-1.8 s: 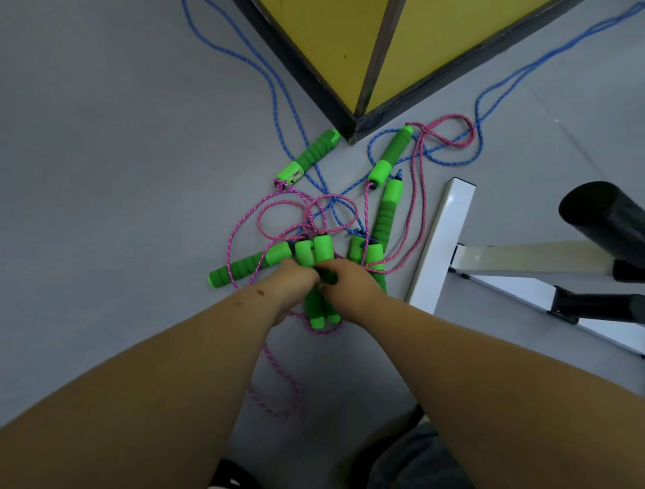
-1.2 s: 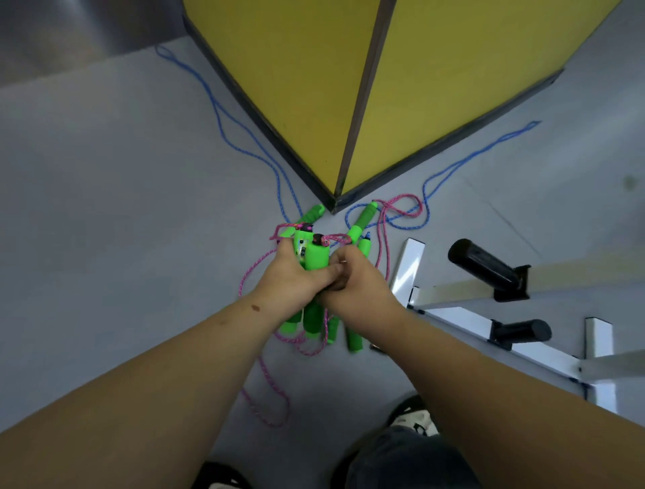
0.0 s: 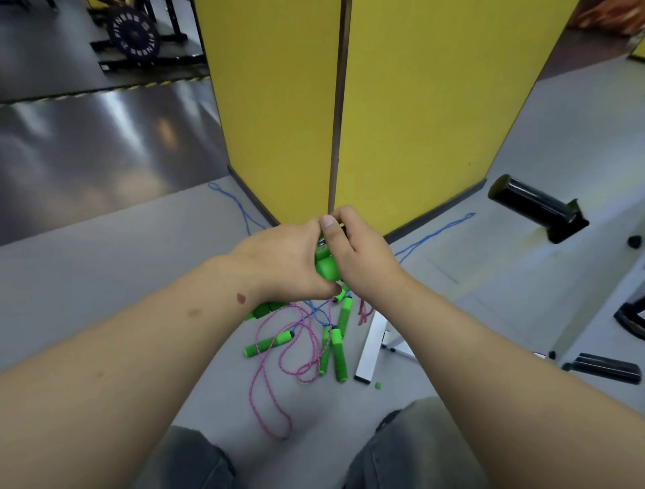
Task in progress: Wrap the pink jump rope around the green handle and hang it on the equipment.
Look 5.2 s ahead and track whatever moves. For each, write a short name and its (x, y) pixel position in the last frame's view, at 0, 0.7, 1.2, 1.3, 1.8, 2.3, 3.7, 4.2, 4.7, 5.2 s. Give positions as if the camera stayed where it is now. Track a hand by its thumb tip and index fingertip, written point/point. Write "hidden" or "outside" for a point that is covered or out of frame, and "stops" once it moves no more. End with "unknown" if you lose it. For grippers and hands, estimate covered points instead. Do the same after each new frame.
pink jump rope with green handles: (314, 270) (303, 286) (298, 285) (298, 289) (304, 282) (303, 282) (287, 281) (300, 300) (302, 306) (299, 280)
left hand: (340, 283)/(326, 245) (308, 304)/(294, 280) (303, 309)/(293, 290) (301, 311)/(294, 291) (327, 301)/(301, 273) (324, 300)/(297, 280) (314, 297)/(289, 282) (315, 331)/(296, 304) (316, 336)/(314, 307) (319, 299)/(308, 282)
right hand: (324, 216)/(327, 230) (317, 253)/(313, 273) (313, 254)/(314, 273) (305, 260)/(309, 282) (314, 252)/(317, 273) (315, 253)/(312, 274) (315, 298)/(321, 306) (307, 290)/(322, 302) (308, 283)/(322, 286) (313, 265)/(314, 272)

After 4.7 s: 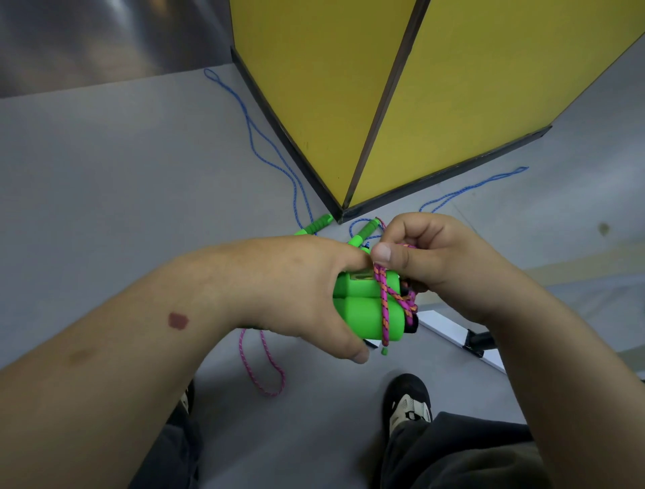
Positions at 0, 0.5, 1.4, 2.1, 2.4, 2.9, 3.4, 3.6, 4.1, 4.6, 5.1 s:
pink jump rope with green handles: (358, 302) (356, 252) (333, 242) (352, 298) (361, 283) (343, 222) (333, 230) (336, 243) (352, 270) (362, 253) (362, 261)
left hand: (374, 357)/(368, 298) (396, 302)/(368, 257) (353, 281)/(317, 237) (357, 350)/(354, 285) (375, 340)/(355, 276) (376, 276)/(329, 197) (358, 292)/(319, 205) (353, 302)/(318, 219) (362, 325)/(344, 243) (369, 307)/(347, 225) (350, 297)/(351, 244)
right hand: (370, 260)/(388, 265) (373, 224)/(368, 232) (352, 274)/(371, 294) (364, 257)/(375, 260) (371, 233)/(375, 250) (350, 262)/(357, 292) (352, 279)/(372, 298) (351, 273)/(371, 293) (346, 245)/(362, 247) (370, 220)/(377, 227) (382, 214)/(390, 233)

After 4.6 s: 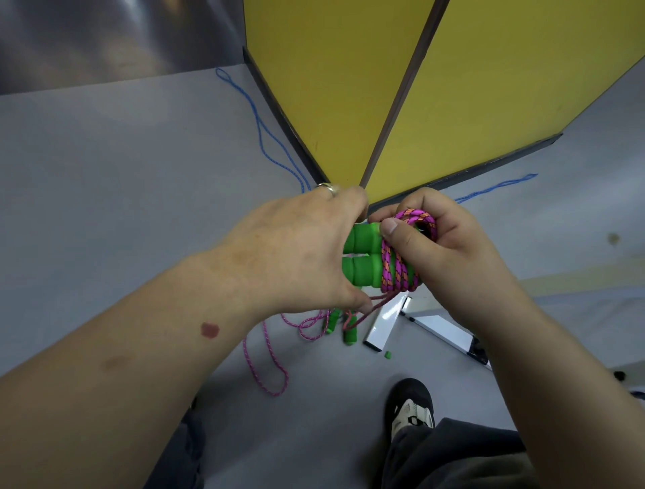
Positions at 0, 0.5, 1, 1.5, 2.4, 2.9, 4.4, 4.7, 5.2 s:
pink jump rope with green handles: (375, 256) (374, 264) (384, 274) (359, 212) (359, 258) (370, 276) (361, 203) (356, 207) (354, 242)
left hand: (380, 310)/(360, 227) (361, 300)/(363, 246) (375, 316)/(378, 260) (370, 264)/(343, 189) (345, 282)/(368, 218) (342, 290)/(385, 244) (348, 236)/(347, 178) (341, 240)/(350, 179) (336, 265)/(359, 204)
right hand: (384, 223)/(391, 230) (397, 217)/(403, 237) (421, 215)/(430, 247) (371, 241)/(367, 272) (370, 254)/(381, 251) (390, 238)/(390, 238) (369, 240)/(353, 270) (360, 252)/(383, 277) (374, 241)/(373, 249)

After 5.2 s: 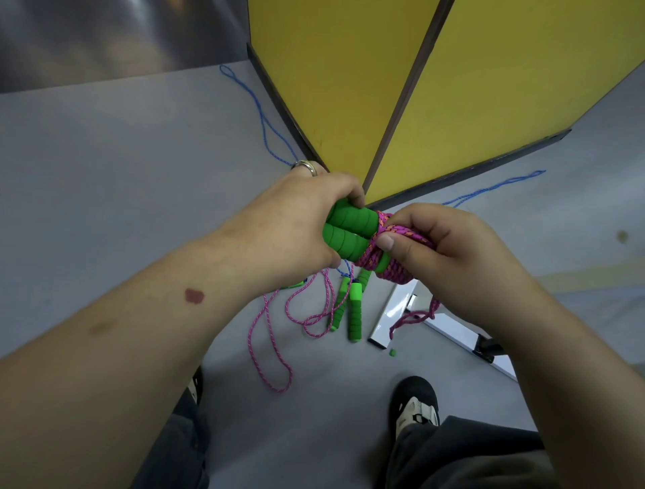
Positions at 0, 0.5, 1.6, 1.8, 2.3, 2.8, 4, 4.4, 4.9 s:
pink jump rope with green handles: (361, 238) (373, 273) (389, 206) (389, 206) (371, 195) (360, 238) (393, 251) (350, 234) (351, 235)
left hand: (342, 261)/(365, 200) (340, 273)/(387, 232) (365, 240)/(380, 166) (354, 231)/(376, 164) (353, 225)/(366, 155) (317, 237)/(382, 206) (366, 202)/(361, 163) (346, 203)/(373, 163) (362, 206)/(372, 160)
right hand: (381, 237)/(380, 245) (393, 225)/(400, 230) (392, 245)/(389, 257) (378, 241)/(360, 259) (373, 233)/(357, 255) (383, 230)/(380, 246) (394, 207)/(383, 223) (398, 205)/(397, 208) (404, 207)/(411, 194)

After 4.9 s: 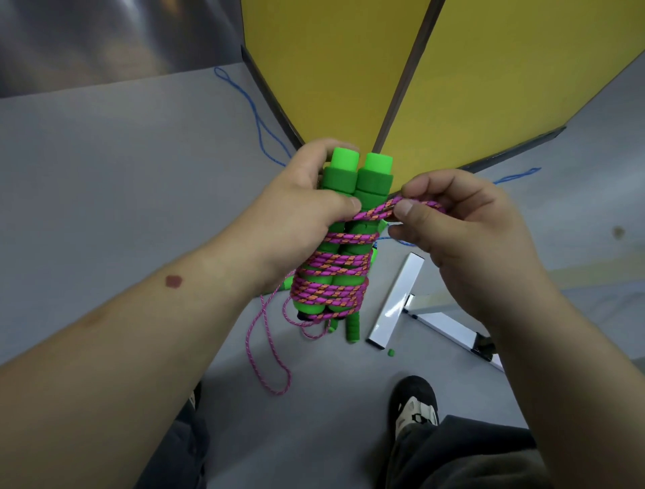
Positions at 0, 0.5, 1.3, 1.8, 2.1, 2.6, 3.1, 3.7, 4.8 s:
pink jump rope with green handles: (344, 237) (327, 262) (340, 259) (352, 245) (355, 249) (353, 232) (360, 231) (403, 226) outside
left hand: (354, 208)/(364, 162) (397, 199)/(359, 200) (404, 209)/(361, 183) (378, 184)/(372, 148) (392, 202)/(378, 168) (372, 187)/(357, 165) (378, 167)/(362, 140) (444, 164)/(421, 143) outside
right hand: (397, 208)/(403, 195) (400, 203)/(414, 200) (390, 222)/(377, 202) (384, 231)/(374, 186) (393, 237)/(389, 204) (397, 237)/(371, 186) (423, 210)/(413, 191) (464, 202)/(433, 177) outside

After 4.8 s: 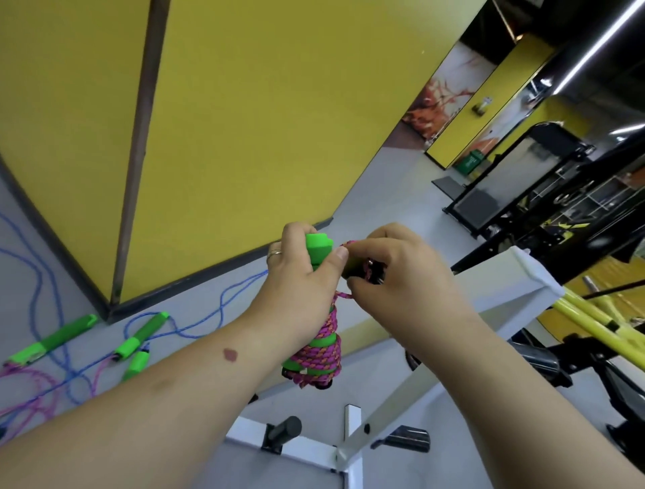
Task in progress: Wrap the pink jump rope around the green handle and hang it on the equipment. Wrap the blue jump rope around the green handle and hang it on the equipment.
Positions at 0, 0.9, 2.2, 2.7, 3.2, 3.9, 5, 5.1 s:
pink jump rope with green handles: (317, 315) (325, 308) (357, 338) (349, 337) (346, 327) (340, 327) stops
left hand: (339, 245)/(322, 235) (344, 238)/(338, 242) unknown
right hand: (361, 275)/(335, 257) (380, 250)/(354, 245) (401, 315)/(411, 320) (404, 319)/(409, 310) (410, 334)/(403, 301) (389, 354)/(411, 292) (30, 358)/(83, 285) outside/(45, 312)

